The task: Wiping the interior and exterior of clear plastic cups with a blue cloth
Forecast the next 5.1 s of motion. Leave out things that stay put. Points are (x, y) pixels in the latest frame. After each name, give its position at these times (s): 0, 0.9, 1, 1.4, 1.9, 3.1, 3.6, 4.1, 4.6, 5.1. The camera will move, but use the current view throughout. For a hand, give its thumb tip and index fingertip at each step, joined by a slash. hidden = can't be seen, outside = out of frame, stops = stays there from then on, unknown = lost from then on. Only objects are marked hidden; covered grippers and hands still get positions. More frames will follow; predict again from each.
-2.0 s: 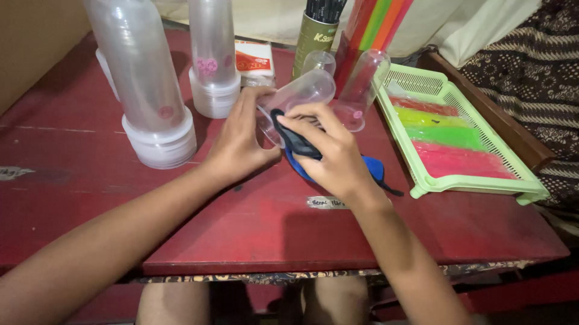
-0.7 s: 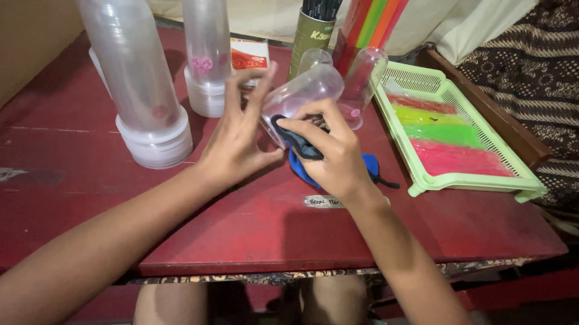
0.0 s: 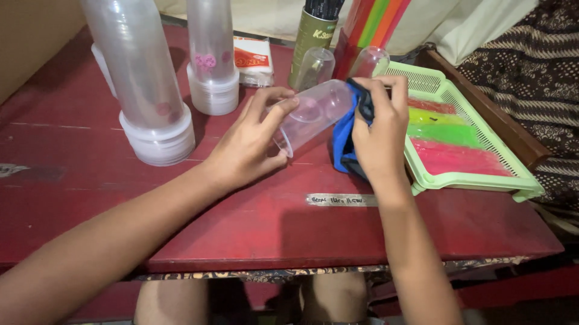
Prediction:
clear plastic cup: (310, 115) (296, 103) (296, 97) (299, 97) (281, 96) (299, 96) (317, 90) (318, 96) (312, 86) (276, 108)
blue and grey cloth: (349, 134) (312, 151) (313, 152) (315, 153) (317, 123) (326, 118) (340, 116) (346, 118) (337, 114) (307, 126)
left hand: (282, 154)/(300, 103) (284, 152)/(280, 91) (292, 144)/(272, 83) (285, 145)/(278, 82) (277, 137)/(265, 77) (334, 263)/(328, 243) (371, 296)/(370, 307) outside/(441, 281) (305, 113)/(267, 44) (263, 103)/(260, 90)
right hand: (363, 103)/(355, 81) (302, 134)/(282, 114) (300, 135)/(283, 115) (303, 128)/(294, 110) (302, 76)/(289, 61) (335, 66)/(329, 61) (358, 62)/(352, 65) (356, 65)/(341, 66) (354, 62)/(357, 51) (306, 70)/(302, 50)

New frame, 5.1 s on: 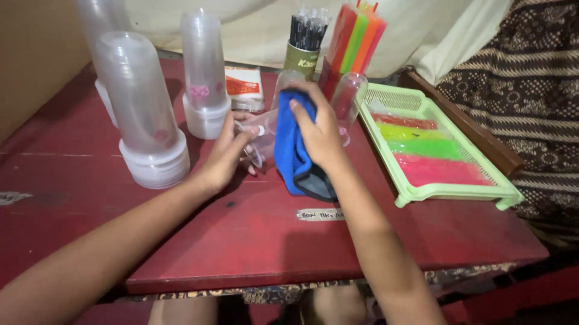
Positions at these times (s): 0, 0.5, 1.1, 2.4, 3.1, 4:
clear plastic cup: (270, 134) (256, 128) (254, 122) (275, 118) (271, 110) (277, 112)
blue and grey cloth: (299, 149) (299, 146) (304, 147) (315, 160) (323, 155) (309, 161)
left hand: (258, 130)/(255, 117) (248, 122)/(239, 121) (245, 120)/(231, 114) (271, 134)/(257, 116) (259, 129)/(246, 112) (277, 139)/(255, 108)
right hand: (295, 100)/(291, 82) (278, 92)/(273, 86) (296, 99)/(289, 89) (306, 121)/(310, 107) (338, 106)/(331, 105) (299, 119)/(305, 110)

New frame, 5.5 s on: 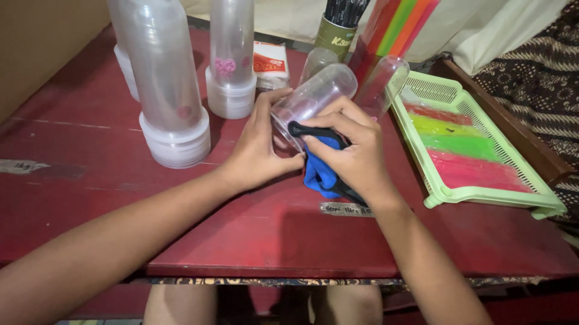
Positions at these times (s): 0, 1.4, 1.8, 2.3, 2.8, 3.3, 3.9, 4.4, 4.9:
clear plastic cup: (313, 102) (306, 89) (311, 99) (307, 87) (302, 85) (311, 102) (310, 102) (309, 98) (311, 97)
blue and grey cloth: (326, 164) (325, 154) (339, 148) (334, 146) (322, 156) (323, 147) stops
left hand: (305, 156)/(290, 86) (301, 141)/(277, 86) (292, 144)/(285, 99) (290, 130)/(285, 94) (285, 122)/(277, 98) (301, 151)/(283, 101) (303, 143)/(281, 95) (305, 142)/(281, 85) (305, 139)/(281, 86)
right hand: (306, 133)/(304, 120) (305, 127)/(305, 117) (344, 101)/(351, 94) (344, 103)/(352, 94) (297, 133)/(292, 126) (312, 117)/(309, 106) (304, 127)/(299, 116) (299, 133)/(291, 125) (303, 128)/(301, 118)

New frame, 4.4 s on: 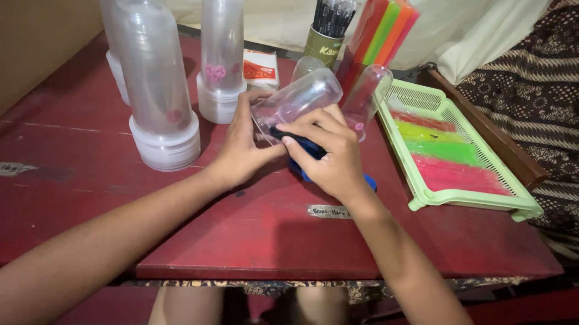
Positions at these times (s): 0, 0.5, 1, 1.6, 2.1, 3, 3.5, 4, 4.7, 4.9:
clear plastic cup: (297, 103) (298, 102) (299, 103) (296, 102) (296, 99) (299, 102) (305, 103) (303, 101) (307, 113) (308, 108)
blue and grey cloth: (310, 153) (307, 150) (319, 151) (307, 152) (305, 149) (321, 161) (324, 161) (318, 158) (330, 153) (325, 155)
left hand: (293, 145)/(270, 91) (293, 142)/(270, 92) (298, 141)/(273, 92) (287, 138)/(267, 89) (291, 138)/(269, 93) (291, 136)/(267, 94) (294, 138)/(273, 96) (292, 137)/(271, 99) (299, 157)/(281, 100) (300, 160)/(284, 95)
right hand: (286, 137)/(278, 129) (290, 132)/(288, 121) (317, 113)/(316, 104) (290, 135)/(284, 125) (296, 128)/(290, 116) unknown

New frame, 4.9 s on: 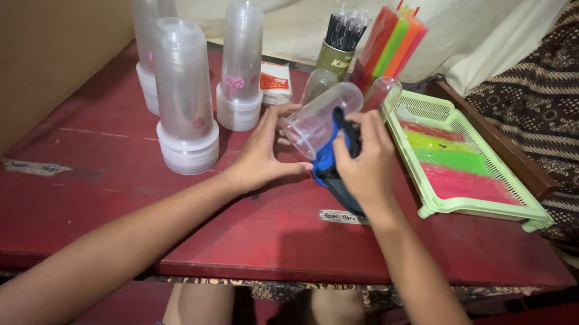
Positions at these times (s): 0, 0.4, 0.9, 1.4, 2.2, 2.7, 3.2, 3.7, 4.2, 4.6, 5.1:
clear plastic cup: (320, 118) (313, 107) (314, 112) (316, 118) (313, 119) (321, 128) (320, 128) (320, 125) (320, 121) (318, 120) (313, 118)
blue and grey cloth: (336, 162) (320, 162) (335, 164) (344, 160) (322, 160) (332, 160) (336, 161) (338, 162) (337, 152) (329, 164) (335, 162)
left hand: (312, 167)/(298, 105) (310, 154)/(290, 96) (305, 158)/(289, 99) (303, 162)/(294, 104) (308, 155)/(288, 103) (309, 163)/(297, 112) (309, 167)/(296, 112) (307, 166)/(295, 107) (308, 162)/(296, 102) (302, 161)/(292, 107) (299, 157)/(285, 109)
right hand: (342, 131)/(349, 120) (308, 147)/(307, 138) (339, 128)/(345, 122) (357, 119)/(362, 110) (312, 147)/(309, 138) (330, 137)/(336, 128) (348, 135)/(355, 127) (349, 128)/(354, 120) (336, 134)/(344, 115) (307, 153)/(302, 132) (338, 124)/(339, 105)

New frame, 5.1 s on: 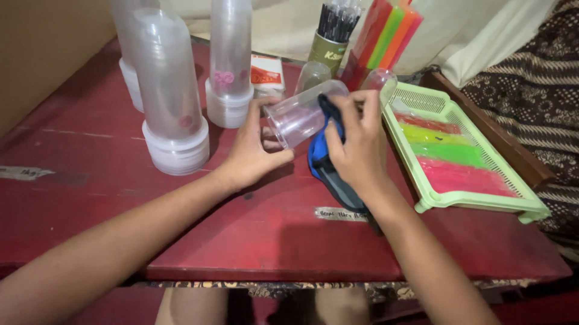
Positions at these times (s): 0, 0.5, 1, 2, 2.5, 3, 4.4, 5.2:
clear plastic cup: (306, 113) (307, 106) (305, 100) (305, 106) (312, 120) (308, 112) (305, 112) (301, 120)
blue and grey cloth: (329, 158) (321, 155) (311, 158) (313, 157) (314, 157) (342, 155) (311, 159) (336, 157)
left hand: (292, 153)/(277, 104) (304, 149)/(282, 100) (304, 149)/(277, 95) (302, 149)/(286, 95) (302, 160)/(296, 96) (301, 147)/(284, 99) (289, 129)/(278, 109) (281, 129)/(279, 114)
right hand: (331, 118)/(331, 99) (317, 128)/(305, 109) (299, 139)/(290, 117) (307, 132)/(299, 125) (306, 137)/(299, 127) (353, 105)/(354, 96) (298, 145)/(294, 133) (349, 109)/(351, 97)

